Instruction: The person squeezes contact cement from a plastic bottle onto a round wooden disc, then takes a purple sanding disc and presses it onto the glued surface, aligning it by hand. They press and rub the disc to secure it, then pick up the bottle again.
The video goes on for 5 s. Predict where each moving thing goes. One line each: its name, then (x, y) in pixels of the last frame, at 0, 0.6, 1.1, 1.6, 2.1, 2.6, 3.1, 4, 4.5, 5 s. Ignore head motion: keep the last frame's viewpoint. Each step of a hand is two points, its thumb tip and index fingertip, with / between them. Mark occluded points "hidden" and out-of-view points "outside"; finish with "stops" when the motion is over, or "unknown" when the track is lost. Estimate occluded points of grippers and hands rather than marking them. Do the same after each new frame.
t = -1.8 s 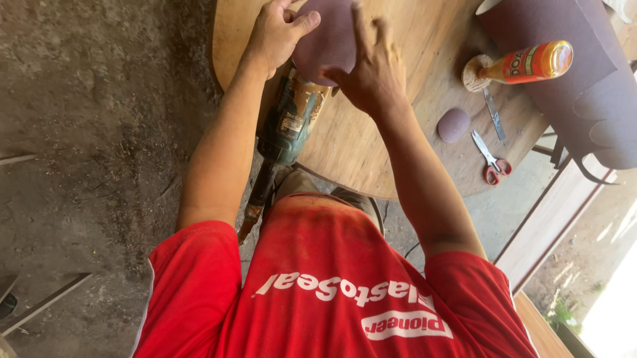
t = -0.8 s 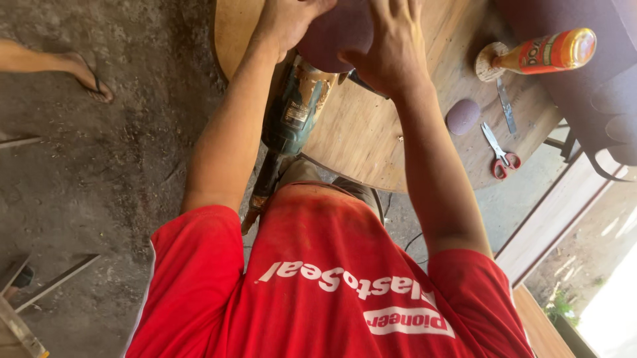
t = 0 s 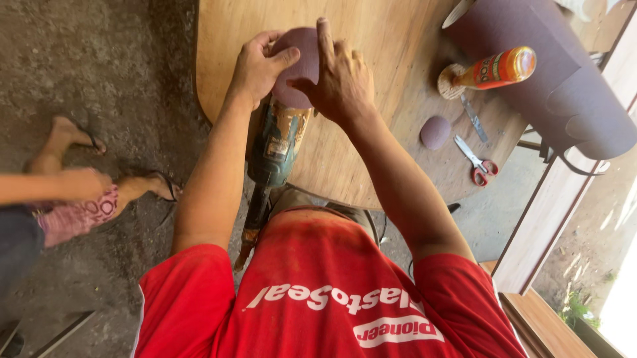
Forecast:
contact cement bottle with orange label: (498, 69) (498, 69) (498, 69) (498, 69) (498, 69) (498, 69) (498, 69) (498, 69) (463, 83) hidden
large purple sanding disc: (301, 68) (302, 66) (301, 65) (306, 68) (300, 69) (297, 69) (307, 70) (294, 68) (292, 84) (292, 84)
left hand: (297, 50)/(288, 35) (296, 56)/(288, 33) (279, 50)/(288, 57) (287, 64)/(290, 67) (288, 73)/(282, 62) (290, 76)/(279, 61) (288, 71)/(277, 58) (280, 66)/(267, 54) (241, 119)/(236, 110) (398, 86)/(387, 78)
right hand: (290, 93)/(318, 17) (295, 95)/(308, 25) (297, 92)/(314, 39) (297, 95)/(315, 38) (288, 97)/(301, 30) (274, 91)/(305, 32) (284, 85)/(303, 10) (285, 106)/(289, 37) (428, 85)/(452, 74) unknown

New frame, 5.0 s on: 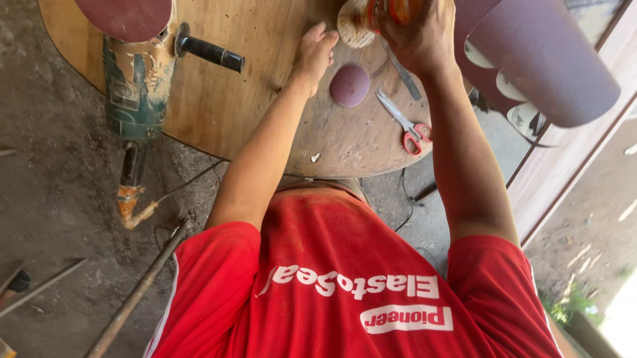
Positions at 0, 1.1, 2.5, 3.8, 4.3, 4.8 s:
contact cement bottle with orange label: hidden (410, 41) (384, 121) (441, 163) (401, 159) (459, 150)
round wooden disc: (355, 23) (358, 48) (265, 128) (273, 141) (276, 146) (299, 152)
left hand: (335, 31)/(331, 23) (338, 48)/(345, 41) (275, 116)/(311, 66) (294, 133)/(329, 75) (295, 133)/(325, 77) (335, 164)/(346, 105)

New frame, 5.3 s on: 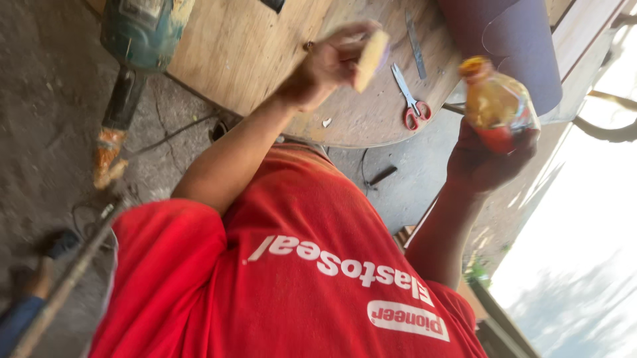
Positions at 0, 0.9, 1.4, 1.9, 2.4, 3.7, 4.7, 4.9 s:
contact cement bottle with orange label: (498, 107) (337, 76) (352, 74) stops
round wooden disc: (370, 61) (289, 87) (348, 96) (434, 105) (430, 114) (397, 97) (388, 92) (397, 81)
small purple sanding disc: (373, 50) (373, 50) (373, 50) (377, 55) (380, 58) (392, 94) (384, 87) (396, 92)
left hand: (362, 78)/(377, 28) (270, 63)/(297, 75) (334, 64)/(357, 87) (380, 75)/(365, 55) (378, 76)/(390, 41) (386, 105)/(401, 84) (364, 86)/(392, 71) (392, 135)/(403, 73)
right hand: (533, 136)/(509, 101) (341, 105)/(356, 67) (371, 89)/(373, 74) (455, 113)/(432, 87) (454, 127)/(438, 93) (377, 109)/(423, 80) (372, 106)/(415, 68) (382, 101)/(411, 67)

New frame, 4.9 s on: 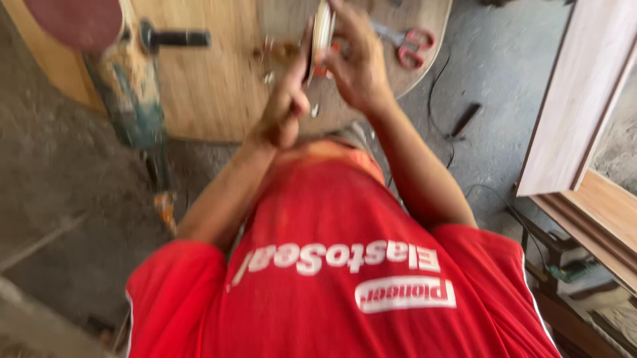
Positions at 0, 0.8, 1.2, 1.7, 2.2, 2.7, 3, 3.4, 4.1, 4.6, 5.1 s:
round wooden disc: (323, 32) (335, 55) (312, 53) (309, 47) (304, 40) (289, 45) (278, 40) (302, 14) (286, 44) (342, 55) (341, 64)
small purple sanding disc: (312, 48) (328, 65) (298, 75) (298, 57) (297, 60) (289, 65) (277, 55) (299, 66) (278, 53) (330, 58) (328, 79)
left hand: (301, 99)/(315, 23) (353, 149)/(323, 45) (230, 80)/(299, 50) (231, 75)/(290, 34) (232, 93)/(292, 42) (204, 74)/(288, 40) (224, 94)/(281, 33) (230, 97)/(292, 38) (233, 105)/(278, 26) (344, 156)/(339, 48) (343, 184)/(345, 86)
right hand: (321, 61)/(328, 8) (336, 76)/(338, 22) (309, 77)/(300, 30) (305, 77)/(298, 19) (300, 62)/(278, 16) (306, 71)/(269, 26) (283, 63)/outside (299, 62)/(267, 8) (284, 71)/(281, 6) (356, 57)/(327, 44) (361, 71)/(332, 40)

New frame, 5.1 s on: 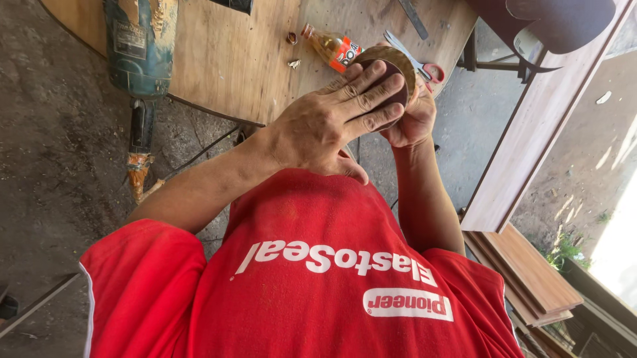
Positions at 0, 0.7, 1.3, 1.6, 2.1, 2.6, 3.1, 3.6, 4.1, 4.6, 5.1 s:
round wooden disc: (388, 76) (358, 50) (376, 44) (356, 75) (363, 45) (351, 58) (351, 48) (380, 35) (397, 74) (372, 49) (351, 47)
small purple sanding disc: (380, 85) (339, 59) (354, 84) (342, 88) (341, 65) (332, 67) (338, 50) (369, 37) (383, 40) (363, 65) (337, 54)
left hand: (369, 185)/(397, 95) (283, 81)/(341, 39) (292, 76)/(358, 53) (275, 54)/(355, 57) (288, 79)/(347, 49) (267, 23)/(352, 40) (282, 63)/(346, 36) (371, 137)/(365, 19) (386, 150)/(403, 39) (376, 164)/(378, 59) (303, 94)/(337, 33)
right hand: (407, 86)/(386, 52) (335, 78)/(369, 18) (361, 90)/(356, 40) (357, 106)/(341, 71) (346, 76)/(359, 31) (342, 87)/(343, 40) (340, 76)/(355, 18) (387, 49)/(384, 5) (411, 74)/(393, 44) (390, 59)/(376, 35) (340, 82)/(360, 8)

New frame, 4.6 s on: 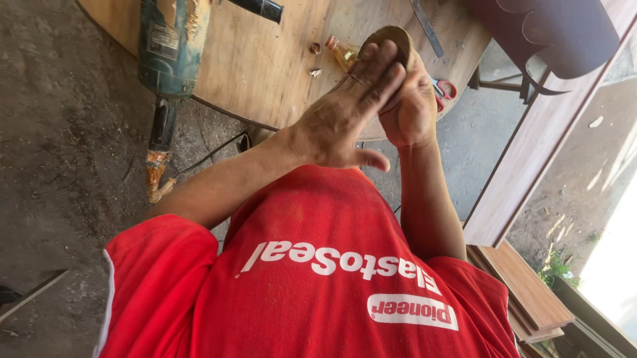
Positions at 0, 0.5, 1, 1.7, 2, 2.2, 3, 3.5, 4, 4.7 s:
contact cement bottle with orange label: (345, 56) (345, 56) (345, 56) (345, 56) (345, 56) (345, 56) (345, 56) (345, 56) (383, 27) (417, 5)
round wooden disc: (388, 58) (371, 53) (379, 51) (359, 43) (357, 63) (335, 90) (413, 38) outside stops
small purple sanding disc: (381, 72) (357, 58) (357, 80) (345, 53) (348, 87) (340, 116) (408, 38) outside stops
small brown bottle cap: (315, 48) (315, 48) (315, 48) (315, 48) (315, 48) (315, 48) (315, 48) (323, 38) (330, 40) (361, 25)
left hand: (387, 171)/(396, 67) (320, 95)/(357, 39) (295, 70)/(366, 59) (311, 73)/(346, 31) (308, 123)/(340, 67) (304, 162)/(327, 98) (335, 77)/(318, 63) (317, 49)/(308, 51) (316, 58)/(310, 43) (345, 61)/(316, 47)
right hand: (406, 69)/(392, 45) (356, 88)/(383, 15) (363, 93)/(361, 44) (348, 67)/(366, 5) (361, 90)/(343, 51) (346, 117)/(320, 102) (416, 45)/(403, 19) outside (375, 79)/(363, 35) (385, 85)/(372, 38)

